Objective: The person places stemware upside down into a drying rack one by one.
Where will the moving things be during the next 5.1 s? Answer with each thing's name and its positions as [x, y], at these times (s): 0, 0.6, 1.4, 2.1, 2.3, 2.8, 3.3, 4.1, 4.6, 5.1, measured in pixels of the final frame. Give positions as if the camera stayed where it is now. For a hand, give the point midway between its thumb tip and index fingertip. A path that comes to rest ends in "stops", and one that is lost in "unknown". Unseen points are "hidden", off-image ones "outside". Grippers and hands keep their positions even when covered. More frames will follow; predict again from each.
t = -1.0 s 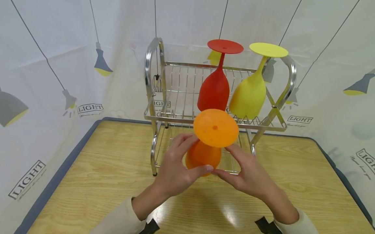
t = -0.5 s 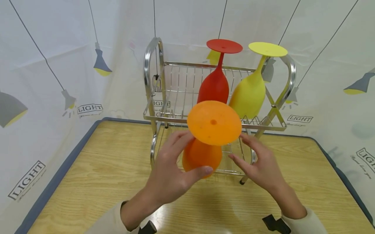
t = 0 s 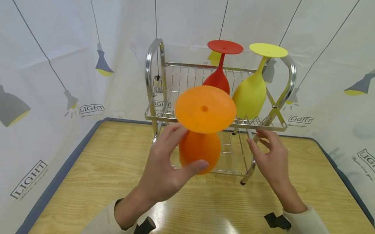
orange plastic wine glass: [201, 140] [198, 127] [199, 102] [192, 81] [189, 76] [187, 73] [187, 74] [188, 83] stops
left hand: [204, 143] [201, 130] [194, 116] [195, 85] [192, 80] [190, 76] [188, 76] [188, 85] stops
right hand: [250, 135] [260, 130] [256, 129] stops

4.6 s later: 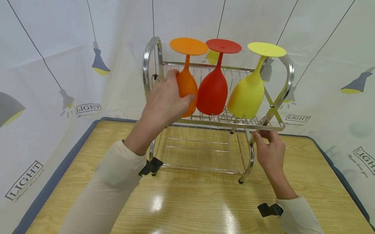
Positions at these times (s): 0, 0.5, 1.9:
left hand: [186, 86] [185, 86] [197, 124]

